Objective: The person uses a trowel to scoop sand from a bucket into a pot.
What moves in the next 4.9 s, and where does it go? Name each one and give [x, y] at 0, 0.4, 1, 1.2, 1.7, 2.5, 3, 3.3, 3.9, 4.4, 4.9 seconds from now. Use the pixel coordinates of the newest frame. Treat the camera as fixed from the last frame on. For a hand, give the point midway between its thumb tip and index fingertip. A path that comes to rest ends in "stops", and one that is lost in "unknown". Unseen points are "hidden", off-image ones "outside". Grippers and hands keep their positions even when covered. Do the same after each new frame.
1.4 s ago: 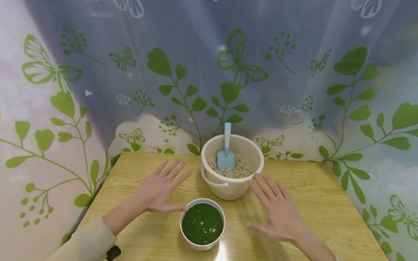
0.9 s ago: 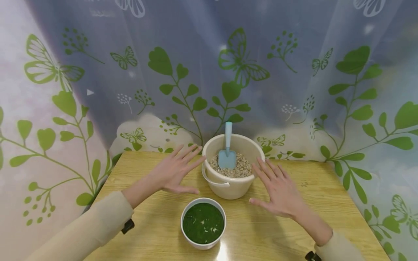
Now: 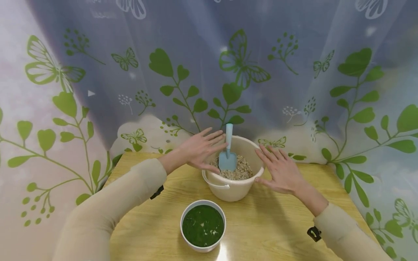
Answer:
left hand: [223, 156] [229, 154] [232, 153] [231, 155] [226, 155] [224, 151] [225, 146] [222, 146] [222, 145] [224, 144] [224, 147]

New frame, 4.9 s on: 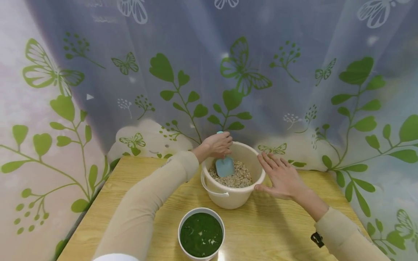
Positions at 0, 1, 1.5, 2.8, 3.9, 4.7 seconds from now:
light blue plastic trowel: [223, 159] [225, 165] [226, 168] [231, 177] [226, 167] [222, 163]
left hand: [224, 153] [224, 160] [225, 162] [231, 169] [223, 159] [218, 156]

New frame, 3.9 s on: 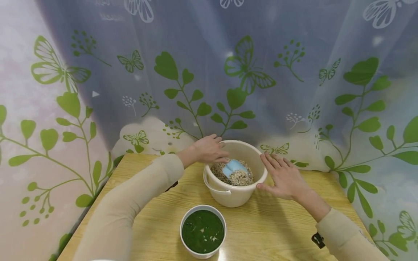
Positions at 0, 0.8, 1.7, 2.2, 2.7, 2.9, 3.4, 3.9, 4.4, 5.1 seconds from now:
light blue plastic trowel: [228, 165] [224, 162] [222, 160] [217, 162] [211, 166] [208, 168] [198, 177] [191, 191] [187, 201] [187, 204]
left hand: [225, 158] [220, 155] [217, 153] [212, 154] [205, 159] [203, 161] [193, 169] [186, 182] [182, 191] [182, 194]
right hand: [257, 168] [257, 168] [257, 167] [257, 170] [253, 178] [251, 182] [242, 196] [233, 213] [223, 224] [217, 222]

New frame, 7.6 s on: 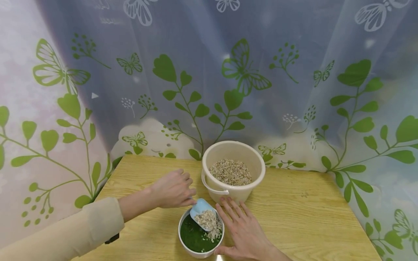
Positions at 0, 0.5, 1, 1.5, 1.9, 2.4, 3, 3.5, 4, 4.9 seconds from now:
light blue plastic trowel: [197, 206] [196, 205] [191, 206] [188, 203] [188, 200] [186, 202] [187, 199] [192, 194] [201, 186] [216, 168]
left hand: [192, 195] [191, 194] [185, 194] [182, 191] [183, 189] [181, 190] [182, 188] [185, 184] [193, 178] [210, 160]
right hand: [215, 221] [215, 221] [216, 221] [215, 221] [216, 221] [216, 221] [222, 223] [230, 213] [238, 193] [246, 169]

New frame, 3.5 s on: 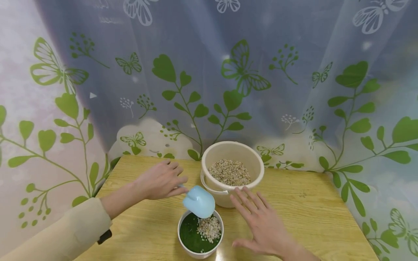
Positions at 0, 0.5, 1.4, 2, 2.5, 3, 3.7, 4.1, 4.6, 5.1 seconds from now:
light blue plastic trowel: [191, 194] [200, 186] [215, 168] [219, 161] [220, 157] [222, 155] [224, 154] [224, 155] [229, 160] [230, 162]
left hand: [185, 184] [192, 178] [209, 160] [213, 155] [215, 150] [218, 149] [220, 149] [222, 150] [225, 155] [226, 156]
right hand: [229, 214] [238, 193] [245, 169] stops

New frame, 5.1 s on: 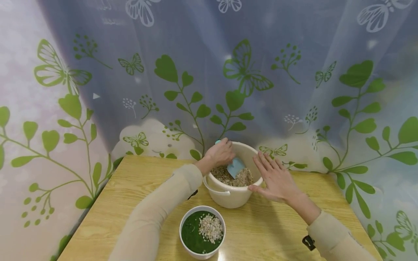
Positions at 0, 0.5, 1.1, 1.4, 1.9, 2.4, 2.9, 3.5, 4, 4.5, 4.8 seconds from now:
light blue plastic trowel: [232, 162] [234, 166] [236, 169] [236, 169] [236, 169] [235, 167] [230, 164] [228, 162] [224, 162] [221, 163] [217, 165]
left hand: [228, 157] [231, 161] [233, 163] [234, 164] [234, 163] [232, 160] [228, 157] [225, 155] [219, 157] [217, 157] [214, 158]

